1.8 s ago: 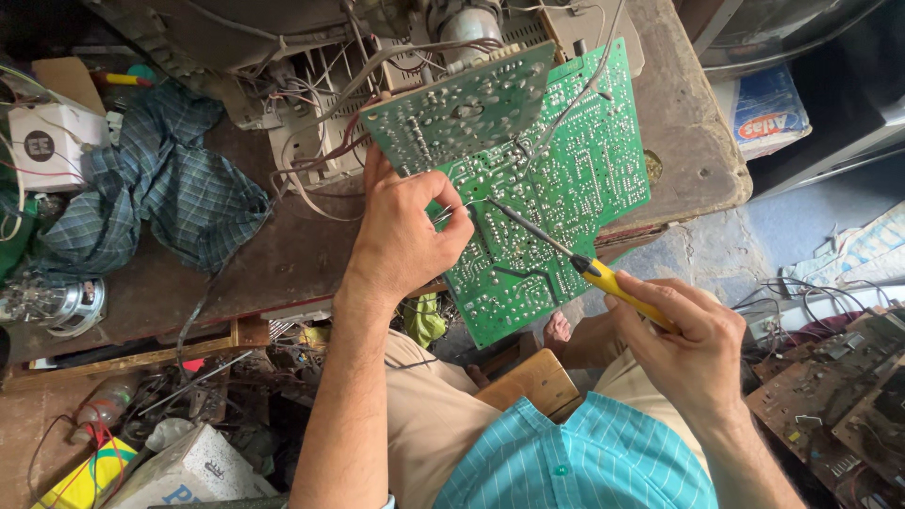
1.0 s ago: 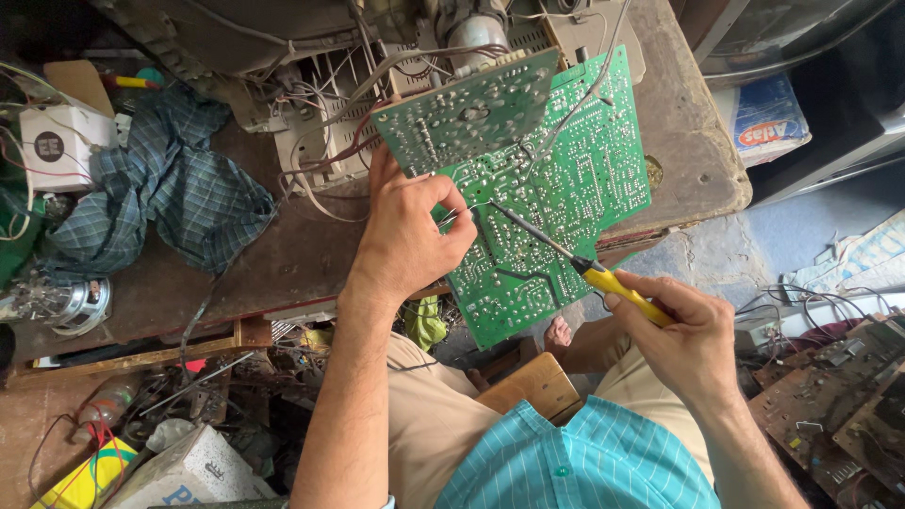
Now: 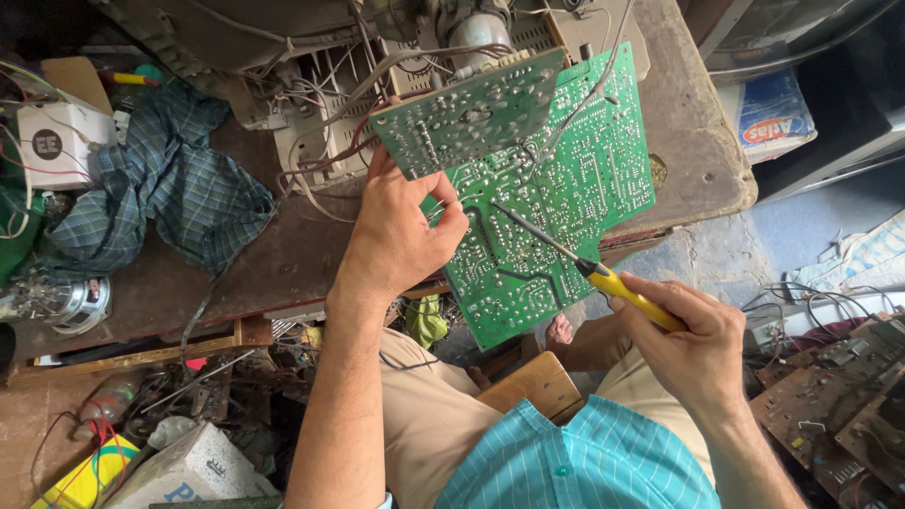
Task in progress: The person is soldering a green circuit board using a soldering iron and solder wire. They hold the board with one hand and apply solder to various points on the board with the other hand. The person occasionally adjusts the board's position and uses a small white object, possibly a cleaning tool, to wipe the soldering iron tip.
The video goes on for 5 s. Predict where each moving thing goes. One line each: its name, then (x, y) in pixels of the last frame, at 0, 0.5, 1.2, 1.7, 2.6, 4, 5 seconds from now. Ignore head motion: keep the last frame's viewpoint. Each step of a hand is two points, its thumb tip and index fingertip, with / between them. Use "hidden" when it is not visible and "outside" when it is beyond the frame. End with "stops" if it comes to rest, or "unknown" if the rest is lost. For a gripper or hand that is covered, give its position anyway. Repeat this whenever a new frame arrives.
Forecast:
yellow-handled soldering iron: (601, 277) (600, 275) (599, 277) (602, 272) (691, 342) (732, 209) (868, 105)
large green circuit board: (549, 201) (547, 199) (547, 199) (547, 199) (518, 201) stops
thin solder wire: (440, 209) (440, 209) (440, 208) (440, 207) hidden (221, 326) (238, 297)
left hand: (454, 203)/(444, 207) (455, 203)/(444, 208) (457, 202)/(445, 205) (456, 204)/(444, 209) (429, 340)/(426, 335) (254, 279)/(236, 298) (257, 236)/(247, 270)
right hand: (621, 303)/(625, 274) (618, 301)/(624, 272) (619, 301)/(626, 274) (620, 298)/(625, 269) (705, 364)/(720, 337) (699, 188)/(689, 202) (844, 70)/(825, 101)

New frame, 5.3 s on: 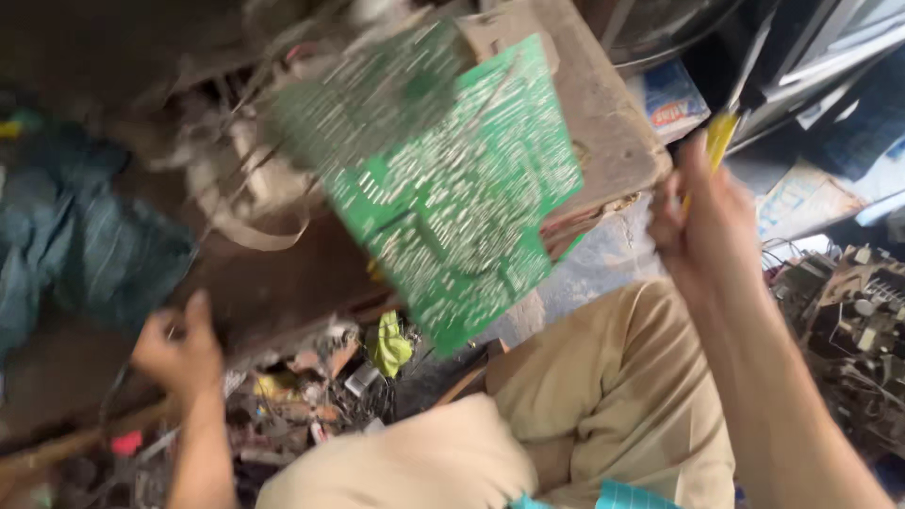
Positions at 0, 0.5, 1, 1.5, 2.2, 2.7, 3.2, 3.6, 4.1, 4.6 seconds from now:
yellow-handled soldering iron: (723, 130) (760, 223) (747, 257) (668, 212) (608, 255) (603, 256) (602, 260) (599, 271) (578, 292) (608, 284)
thin solder wire: (225, 367) (306, 394) (379, 417) hidden hidden hidden (394, 393) (365, 375) (324, 364) (335, 373)
left hand: (199, 274)/(190, 307) (194, 291)/(194, 317) (416, 404)/(388, 415) (472, 329)/(468, 319) (474, 299)/(467, 280) (478, 364)/(467, 360) (421, 357)/(406, 387) (391, 335)/(378, 365) (353, 326)/(334, 355) (368, 333)/(349, 363)
right hand: (704, 133)/(682, 172) (759, 295)/(692, 244) (738, 298)/(672, 254) (640, 263)/(639, 228) (584, 292)/(579, 269) (583, 293)/(574, 272) (579, 295)/(573, 274) (574, 311)/(568, 285) (551, 332)/(545, 303) (577, 324)/(572, 294)

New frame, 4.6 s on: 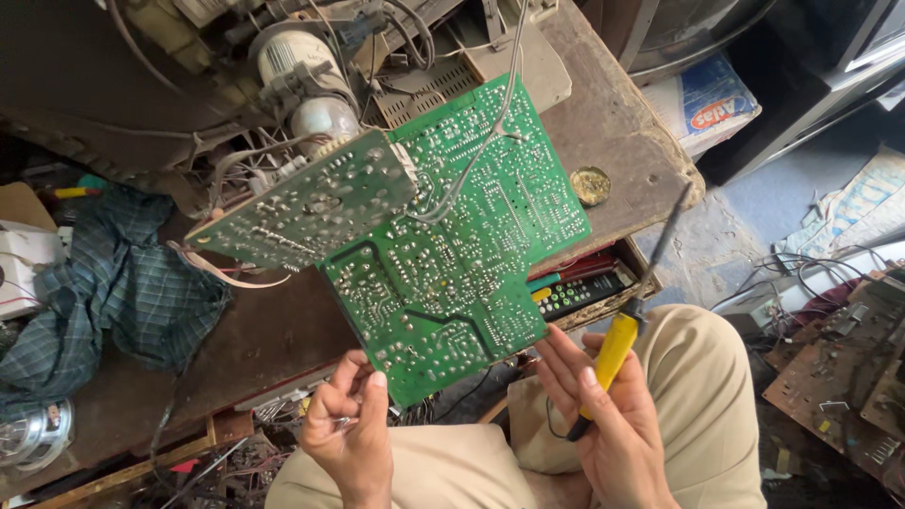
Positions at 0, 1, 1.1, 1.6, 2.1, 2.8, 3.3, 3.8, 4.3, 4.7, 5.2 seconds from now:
yellow-handled soldering iron: (624, 328) (569, 314) (571, 313) (618, 305) (611, 306) (614, 292) (622, 275) (614, 266) (611, 272) (591, 282) (601, 282)
thin solder wire: (345, 421) hidden hidden (465, 330) (533, 380) (544, 367) (520, 352) (498, 359) (497, 320) (533, 332) (530, 348)
left hand: (377, 379)/(358, 411) (421, 329)/(425, 310) (441, 314)/(443, 307) (492, 313)/(481, 319) (555, 376)/(545, 372) (551, 375)/(549, 363) (537, 355)/(525, 340) (481, 309)/(519, 332) (488, 325)/(489, 308) (524, 334)/(527, 324) (533, 354)/(529, 341)
right hand: (590, 373)/(585, 338) (548, 351)/(542, 324) (548, 349)/(543, 323) (589, 336)/(587, 318) (564, 359)/(576, 324) (566, 361)/(583, 311) (569, 344)/(590, 298) (566, 327)/(584, 291) (569, 337)/(583, 296) (549, 341)/(561, 305) (550, 346)/(570, 304)

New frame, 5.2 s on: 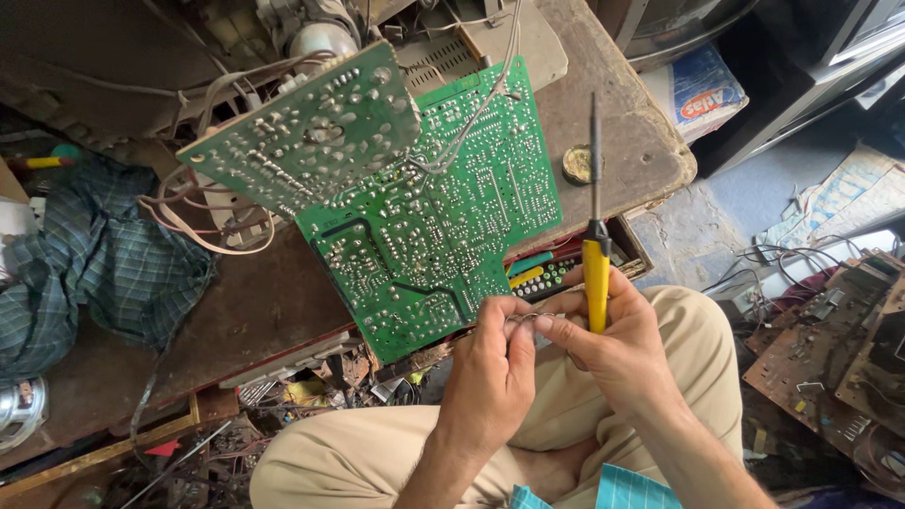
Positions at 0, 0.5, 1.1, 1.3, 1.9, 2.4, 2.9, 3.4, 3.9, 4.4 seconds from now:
yellow-handled soldering iron: (595, 254) (637, 247) (630, 253) (614, 262) (644, 251) (628, 248) (645, 198) (591, 168) (663, 164) (712, 170)
thin solder wire: (523, 320) (525, 319) (507, 384) (526, 363) (514, 332) (531, 334) (478, 217) (481, 200) stops
left hand: (527, 324)/(523, 311) (528, 325)/(522, 319) (504, 328)/(533, 347) (532, 335)/(538, 339) (534, 330)/(527, 330) (538, 329)/(530, 326) (469, 227)/(460, 220) (479, 205)/(470, 201) (469, 203)/(457, 201) (474, 202)/(461, 201)
right hand: (544, 318)/(564, 277) (583, 301)/(603, 275) (578, 317)/(594, 287) (562, 325)/(579, 298) (579, 306)/(607, 276) (570, 300)/(592, 277) (581, 240)/(604, 230) (546, 211)/(566, 201) (659, 210)/(679, 168) (764, 195)/(745, 174)

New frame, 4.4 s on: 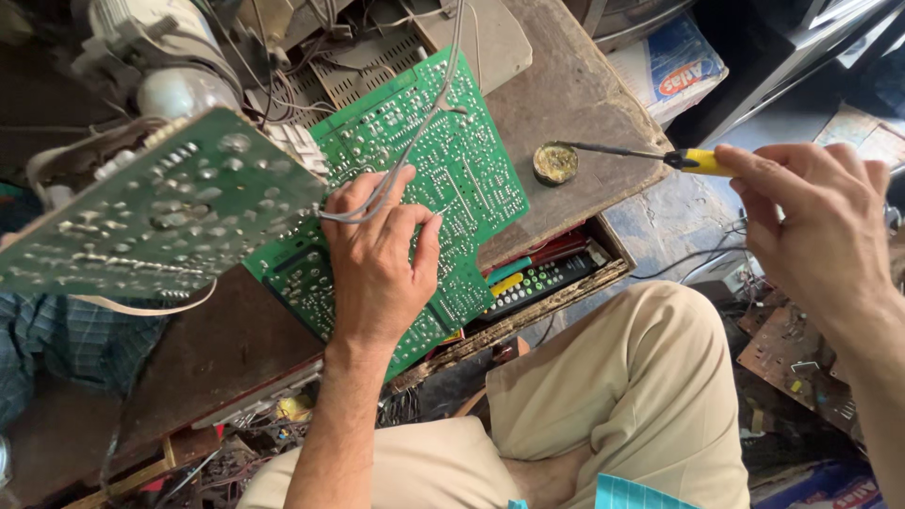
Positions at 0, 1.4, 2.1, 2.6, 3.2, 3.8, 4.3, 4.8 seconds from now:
yellow-handled soldering iron: (693, 161) (555, 188) (646, 235) (791, 336) (826, 353) (843, 365) (796, 359) hidden
large green circuit board: (392, 212) (393, 217) (386, 222) (382, 221) (378, 223) (379, 225) (384, 235) (384, 235)
thin solder wire: (440, 213) (434, 236) (433, 238) (433, 237) (434, 235) (436, 234) hidden hidden
left hand: (438, 219)/(423, 220) (428, 241)/(413, 245) (425, 245)/(413, 249) (424, 247)/(412, 252) (425, 246)/(412, 254) (423, 245)/(412, 251) (421, 323)/(414, 321) (235, 352)/(205, 342)
right hand: (749, 185)/(728, 163) (560, 221)/(545, 211) (669, 317)/(641, 263) (794, 361)/(702, 430) (740, 477)/(728, 387) (751, 465)/(719, 473) (841, 302)/(778, 326) unknown

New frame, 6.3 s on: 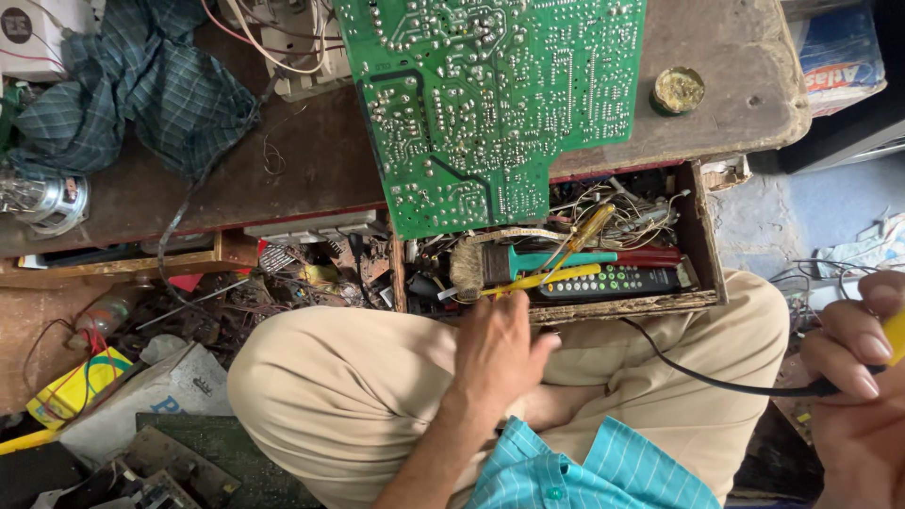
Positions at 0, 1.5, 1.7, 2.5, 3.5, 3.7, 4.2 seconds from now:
yellow-handled soldering iron: (894, 336) hidden hidden hidden (768, 201) (706, 193) (725, 167)
wooden drawer: (554, 247) (551, 251) (551, 251) (551, 251) (560, 200) (569, 195) (569, 195)
small round white object: hidden (523, 289) (523, 289) (516, 320) (544, 273) (546, 242) (585, 225)
left hand: (546, 339)/(518, 311) (510, 278)/(497, 280) (510, 298)/(514, 288) (493, 315)/(505, 316) (558, 276)/(535, 248) (563, 239)/(551, 219) (619, 209)/(614, 214)

